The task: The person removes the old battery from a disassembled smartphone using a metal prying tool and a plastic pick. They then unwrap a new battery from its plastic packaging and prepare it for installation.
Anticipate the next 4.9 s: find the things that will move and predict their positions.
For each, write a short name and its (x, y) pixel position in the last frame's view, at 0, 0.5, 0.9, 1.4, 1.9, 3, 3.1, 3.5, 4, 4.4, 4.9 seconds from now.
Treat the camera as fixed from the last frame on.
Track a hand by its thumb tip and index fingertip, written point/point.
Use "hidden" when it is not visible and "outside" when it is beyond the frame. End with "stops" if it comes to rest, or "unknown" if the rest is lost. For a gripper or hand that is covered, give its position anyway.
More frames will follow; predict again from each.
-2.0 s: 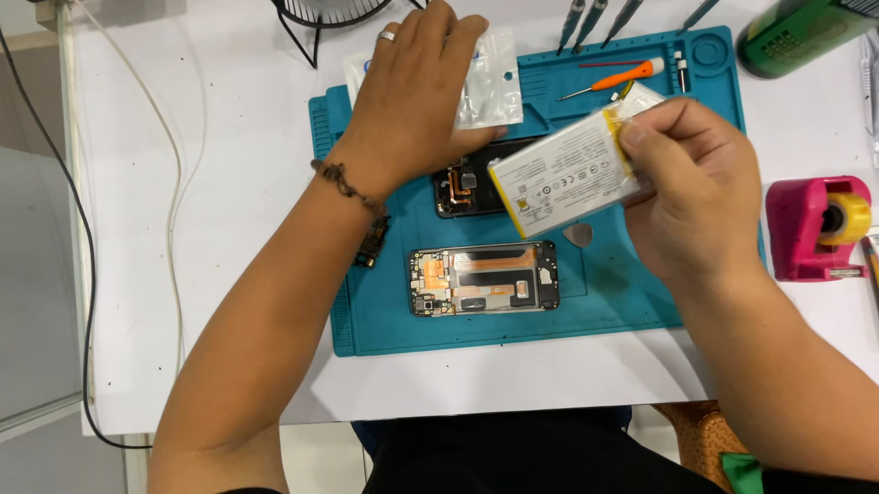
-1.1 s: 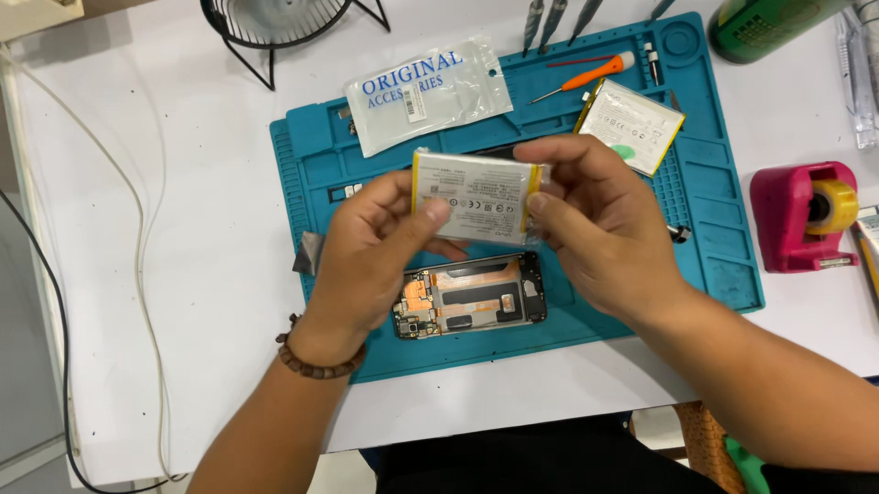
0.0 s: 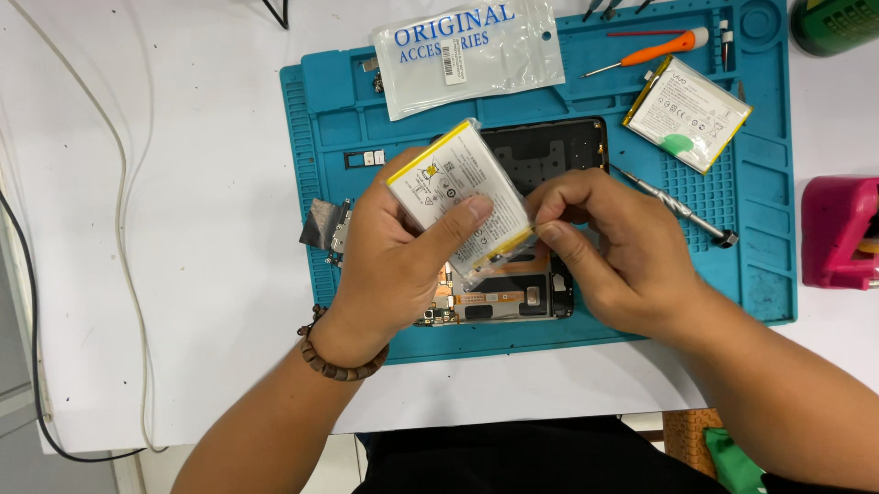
white battery with yellow edges: (461, 200) (445, 186) (459, 198) (458, 200) (435, 184) (444, 188) (445, 188) (452, 181) (496, 189) (533, 172) (755, 96)
clear plastic sleeve: (464, 204) (449, 190) (462, 202) (461, 204) (441, 191) (447, 192) (448, 192) (455, 185) (496, 185) (482, 165) (441, 150)
left hand: (485, 205)/(474, 166) (463, 195)/(438, 141) (481, 203)/(461, 160) (477, 203)/(463, 157) (448, 183)/(421, 145) (458, 186)/(441, 161) (445, 179)/(441, 153) (424, 172)/(426, 141) (471, 202)/(463, 177) (439, 178)/(433, 173) (425, 168)/(369, 91)
right hand: (548, 226)/(545, 226) (541, 234)/(538, 182) (538, 222)/(540, 222) (537, 226)/(539, 223) (541, 247)/(532, 242) (497, 272)/(495, 250) (496, 261)/(491, 257) (542, 237)/(522, 227) (556, 200)/(541, 191) (588, 178)/(582, 173) (807, 27)/outside

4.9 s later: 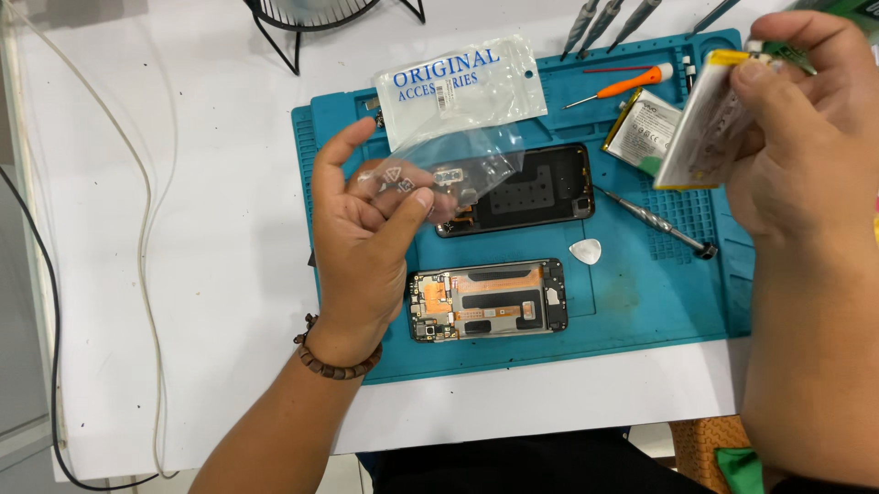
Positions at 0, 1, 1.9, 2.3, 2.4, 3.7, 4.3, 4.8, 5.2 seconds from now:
white battery with yellow edges: (714, 121) (691, 211) (733, 222) (633, 275) (631, 272) (630, 277) (626, 295) (612, 295) (608, 292)
battery with green tab: (646, 133) (650, 132) (676, 144) (575, 180) (580, 173) (555, 186) (555, 182) (544, 185) (542, 181)
clear plastic sleeve: (437, 176) (409, 168) (469, 197) (480, 214) (482, 228) (472, 277) (481, 278) stops
left hand: (423, 192)/(373, 127) (380, 171)/(378, 133) (449, 213)/(460, 187) (471, 222)/(463, 228) (477, 230)/(470, 228) (476, 224)/(481, 238) (474, 224)/(484, 225) (473, 226)/(495, 224) (476, 219)/(493, 229)
right hand: (750, 61)/(766, 33) (657, 132)/(685, 98) (707, 115)/(707, 75) (613, 188)/(638, 164) (615, 182)/(641, 162) (588, 188)/(590, 163) (590, 206)/(593, 173) (577, 211)/(585, 179) (576, 206)/(587, 177)

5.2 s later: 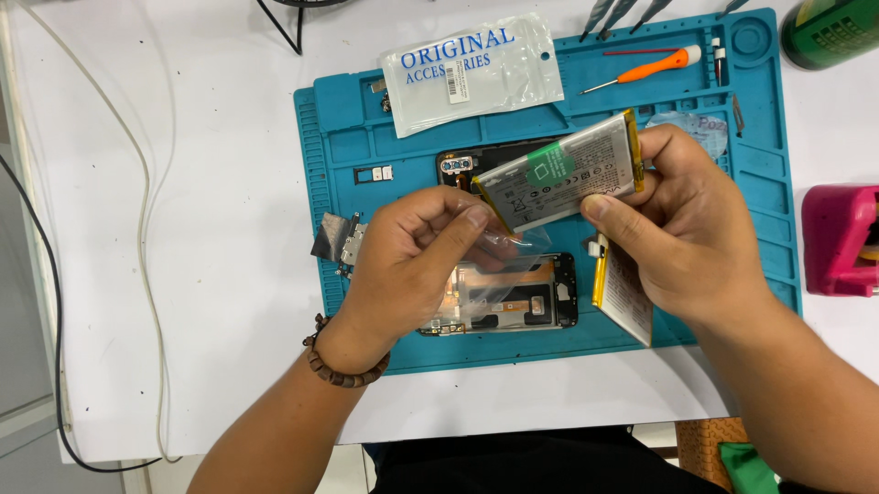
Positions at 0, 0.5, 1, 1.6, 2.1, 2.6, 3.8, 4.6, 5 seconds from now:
white battery with yellow edges: (624, 292) (622, 289) (620, 287) (614, 285) (606, 290) (608, 286) (596, 286) (603, 288) (610, 298)
battery with green tab: (558, 173) (559, 169) (560, 168) (557, 176) (547, 188) (542, 202) (519, 239) (531, 235) (527, 239)
clear plastic sleeve: (492, 274) (493, 270) (484, 268) (475, 265) (483, 264) (477, 260) (499, 267) (508, 263) (503, 258)
left hand: (486, 213)/(504, 223) (481, 211)/(499, 209) (468, 202)/(486, 197) (466, 198)/(482, 209) (468, 203)/(480, 213) (462, 197)/(482, 208) (481, 215)/(500, 219) (501, 239)/(507, 213) (506, 246)/(506, 196)
right hand: (592, 200)/(605, 169) (591, 200)/(603, 163) (594, 197)/(617, 165) (594, 199)/(617, 165) (583, 210)/(603, 180) (583, 211)/(600, 183) (571, 212)/(573, 201) (582, 203)/(582, 198) (565, 230)/(565, 210)

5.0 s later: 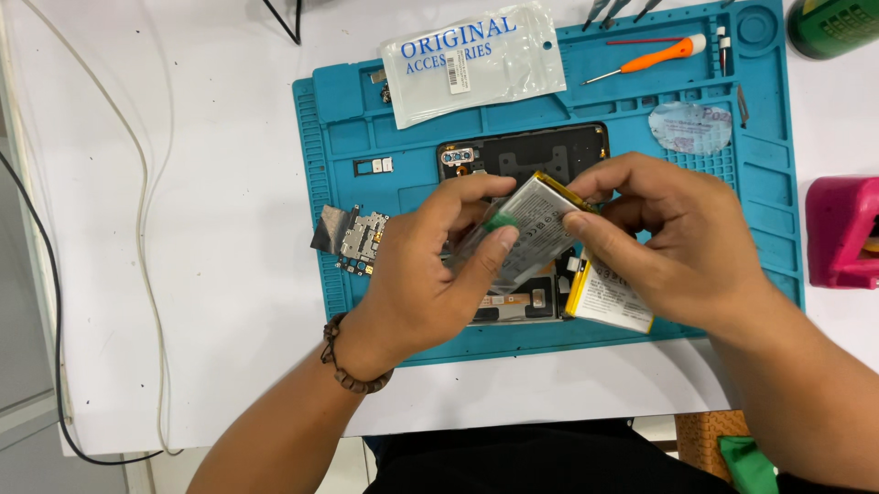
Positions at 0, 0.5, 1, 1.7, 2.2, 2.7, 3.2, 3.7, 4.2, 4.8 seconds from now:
white battery with yellow edges: (613, 290) (627, 277) (627, 276) (640, 288) (622, 290) (617, 291) (640, 197) (633, 199) (641, 189) (641, 189)
battery with green tab: (529, 231) (548, 200) (548, 194) (552, 240) (549, 239) (533, 243) (524, 223) (533, 230) (544, 239) (523, 267)
clear plastic sleeve: (505, 250) (501, 228) (498, 228) (502, 264) (503, 259) (488, 257) (488, 239) (497, 245) (520, 246) (520, 261)
left hand: (508, 237)/(508, 186) (496, 233)/(511, 183) (484, 221)/(503, 178) (495, 247)/(529, 206) (488, 253)/(528, 201) (518, 263)/(522, 217) (487, 220)/(492, 214) (494, 228)/(501, 219) (502, 238)/(498, 237) (482, 241)/(456, 242)
right hand: (568, 222)/(568, 201) (600, 184)/(601, 169) (603, 181)/(609, 168) (565, 222)/(582, 222) (562, 221)/(580, 223) (555, 229)/(573, 232) (634, 125)/(639, 126) (613, 133)/(640, 111) (575, 240)/(587, 218) (569, 260)/(564, 260)

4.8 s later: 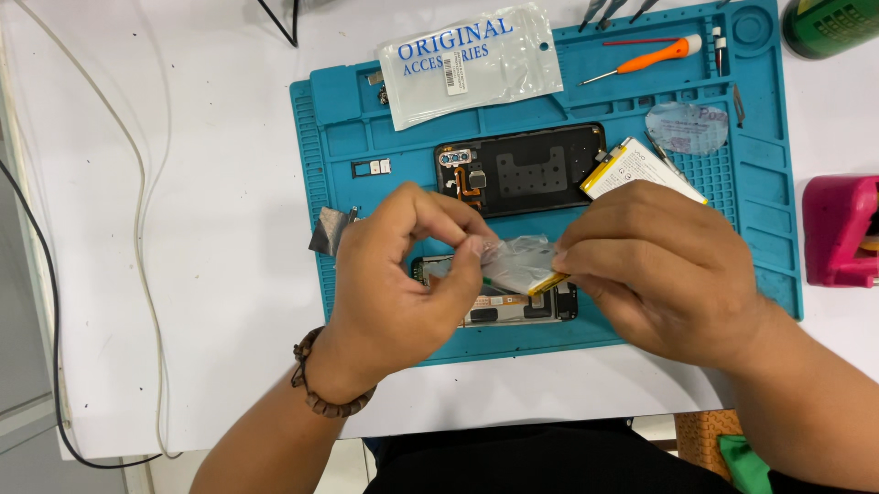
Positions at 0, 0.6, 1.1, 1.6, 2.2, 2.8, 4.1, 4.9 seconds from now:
battery with green tab: (522, 268) (508, 293) (514, 282) (518, 285) (531, 288) (510, 288) (535, 297) (528, 292)
clear plastic sleeve: (519, 262) (508, 282) (514, 275) (510, 293) (525, 299) (507, 283) (533, 291) (527, 288)
left hand: (480, 242)/(455, 243) (494, 273)/(497, 269) (496, 254)/(499, 261) (506, 255)/(512, 261) (521, 266)/(519, 271) (504, 252)/(505, 254) (482, 240)/(505, 229) (481, 245)/(506, 229)
right hand: (568, 260)/(563, 260) (565, 295)/(545, 290) (571, 266)/(537, 266) (513, 329)/(531, 220) (519, 304)/(545, 232) (533, 317)/(523, 248) (577, 240)/(564, 228) (572, 246)/(557, 250)

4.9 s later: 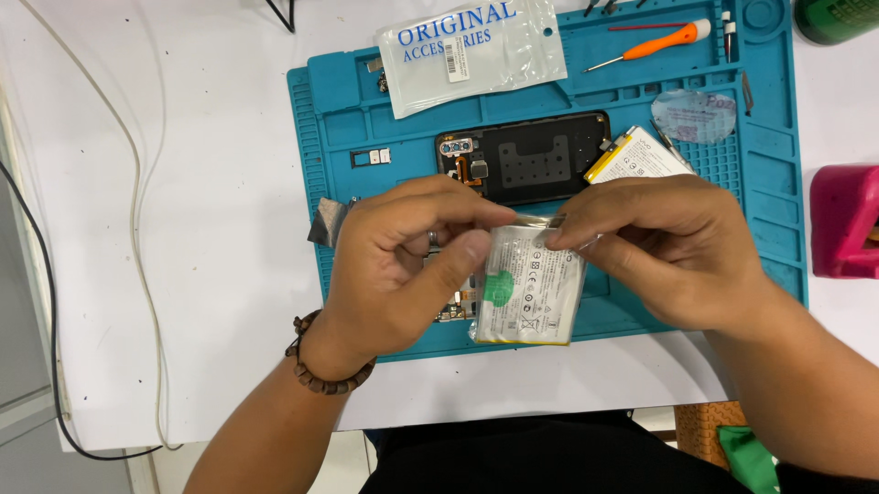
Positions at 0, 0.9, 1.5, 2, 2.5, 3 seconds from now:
battery with green tab: (530, 284) (516, 269) (542, 235) (537, 240) (537, 229) (522, 233)
clear plastic sleeve: (529, 280) (516, 267) (542, 235) (538, 240) (537, 229) (524, 233)
left hand: (483, 236)/(508, 219) (502, 231)/(498, 197) (505, 231)/(500, 238) (490, 214)/(479, 225) (489, 213)/(484, 218) (472, 208)/(464, 201)
right hand: (575, 237)/(559, 241) (559, 236)/(536, 212) (569, 222)/(557, 189) (588, 204)/(594, 214) (590, 207)/(592, 211) (575, 211)/(581, 211)

